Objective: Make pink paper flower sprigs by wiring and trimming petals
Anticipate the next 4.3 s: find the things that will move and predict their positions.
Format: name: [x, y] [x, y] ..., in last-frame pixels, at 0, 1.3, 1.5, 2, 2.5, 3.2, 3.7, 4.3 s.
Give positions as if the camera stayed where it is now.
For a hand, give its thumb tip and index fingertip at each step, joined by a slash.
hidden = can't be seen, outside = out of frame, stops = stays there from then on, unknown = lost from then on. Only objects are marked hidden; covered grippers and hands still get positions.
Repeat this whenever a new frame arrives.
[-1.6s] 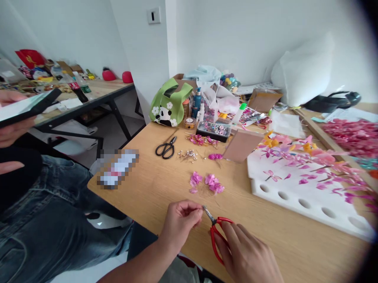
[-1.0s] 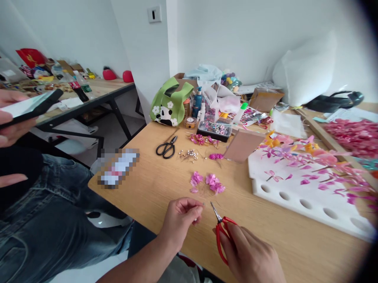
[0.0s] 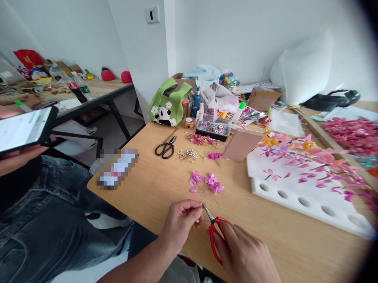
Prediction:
red-handled pliers: [217, 227] [215, 228] [215, 229] [235, 237] [257, 245] [269, 248] stops
thin wire with pearl bead: [203, 205] [200, 207] [200, 207] [201, 207] [204, 213] [207, 222] stops
left hand: [205, 207]/[208, 208] [200, 208]/[201, 215] [200, 208]/[202, 216] [201, 206]/[200, 212] [203, 214]/[203, 219] [203, 221]/[205, 229] [204, 221]/[207, 230] [199, 221]/[207, 228]
right hand: [218, 231]/[219, 238] [221, 232]/[219, 234] [220, 234]/[219, 239] [240, 241]/[240, 243] [256, 247]/[253, 255] [214, 224]/[212, 234] [215, 226]/[217, 239] [212, 220]/[214, 236]

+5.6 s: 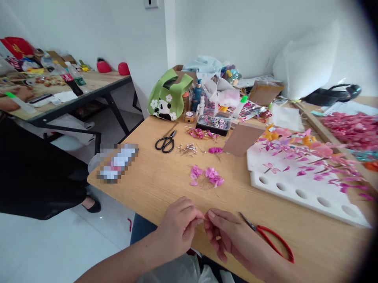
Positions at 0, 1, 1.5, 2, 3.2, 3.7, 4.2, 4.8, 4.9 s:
thin wire with pearl bead: [204, 219] [203, 218] [201, 221] [207, 213] [203, 217] [199, 224] [198, 219] [197, 214] [197, 214]
left hand: [198, 217]/[204, 226] [196, 223]/[204, 224] [200, 218]/[194, 223] [201, 214]/[205, 218] [199, 215]/[201, 214] [200, 216]/[196, 234] [193, 218]/[197, 223] [189, 213]/[190, 219] [188, 214]/[190, 219]
right hand: [206, 210]/[208, 227] [202, 215]/[207, 229] [213, 229]/[209, 240] [210, 203]/[210, 218] unknown

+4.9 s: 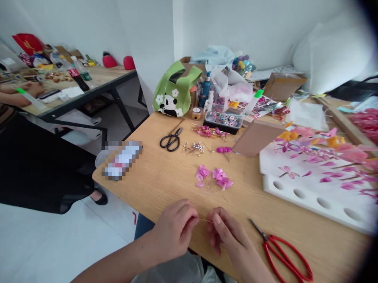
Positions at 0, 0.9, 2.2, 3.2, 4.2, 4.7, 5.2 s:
thin wire with pearl bead: [203, 220] [204, 223] [208, 228] [211, 233] [209, 231] [214, 234] [209, 230]
left hand: [194, 220]/[196, 226] [204, 218]/[199, 225] [211, 224]/[199, 228] [215, 229]/[202, 233] [207, 229]/[204, 236] [213, 236]/[212, 236] [203, 234]/[204, 240]
right hand: [213, 214]/[210, 230] [211, 227]/[204, 225] [232, 249]/[210, 238] [240, 256]/[219, 243] [231, 243]/[224, 240] unknown

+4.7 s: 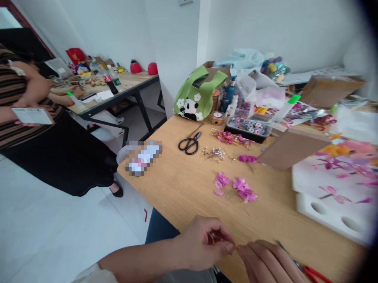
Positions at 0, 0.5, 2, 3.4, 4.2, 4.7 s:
thin wire with pearl bead: [235, 248] [229, 242] [235, 246] [239, 260] [239, 253] [241, 261]
left hand: [234, 250]/[231, 249] [223, 245]/[223, 251] [239, 247]/[227, 247] [226, 255]/[232, 262] [243, 248]/[228, 249] [232, 257]/[234, 264]

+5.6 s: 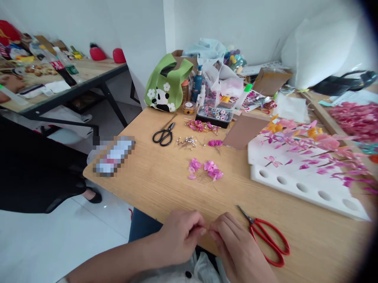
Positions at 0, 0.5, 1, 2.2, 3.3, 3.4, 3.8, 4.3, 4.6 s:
thin wire with pearl bead: [208, 230] [209, 226] [208, 226] [205, 192] [214, 198] [215, 197] [217, 197] [218, 195] [187, 179]
left hand: [203, 230]/[201, 236] [204, 225]/[205, 231] [202, 221]/[201, 229] [208, 198]/[204, 195] [211, 202]/[204, 206] [210, 202]/[204, 207] [210, 202]/[203, 209] [212, 201]/[203, 208] [188, 178]/[184, 181]
right hand: [217, 233]/[211, 242] [214, 228]/[213, 234] [216, 228]/[222, 245] [209, 213]/[201, 220] [216, 201]/[213, 201] [216, 200]/[212, 201] [218, 198]/[213, 201] [219, 196]/[215, 199] [229, 200]/[222, 194]

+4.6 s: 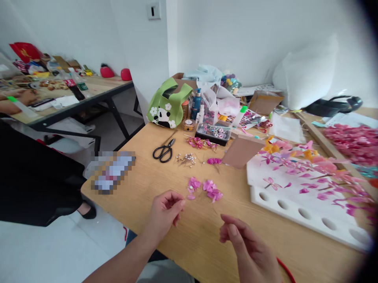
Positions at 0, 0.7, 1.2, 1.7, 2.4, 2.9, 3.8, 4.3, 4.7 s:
thin wire with pearl bead: [185, 201] [179, 180] stops
black scissors: [164, 152] [164, 152] [164, 152] [164, 152] [164, 152] [164, 152] [167, 149] [167, 145] [169, 139]
left hand: [187, 201]/[183, 203] [172, 191]/[173, 194] [177, 171]/[173, 178] [174, 158]/[172, 163] [173, 157]/[172, 162] [184, 166]/[190, 162] [164, 156]/[167, 152] [159, 150]/[165, 149] [163, 142]/[167, 141]

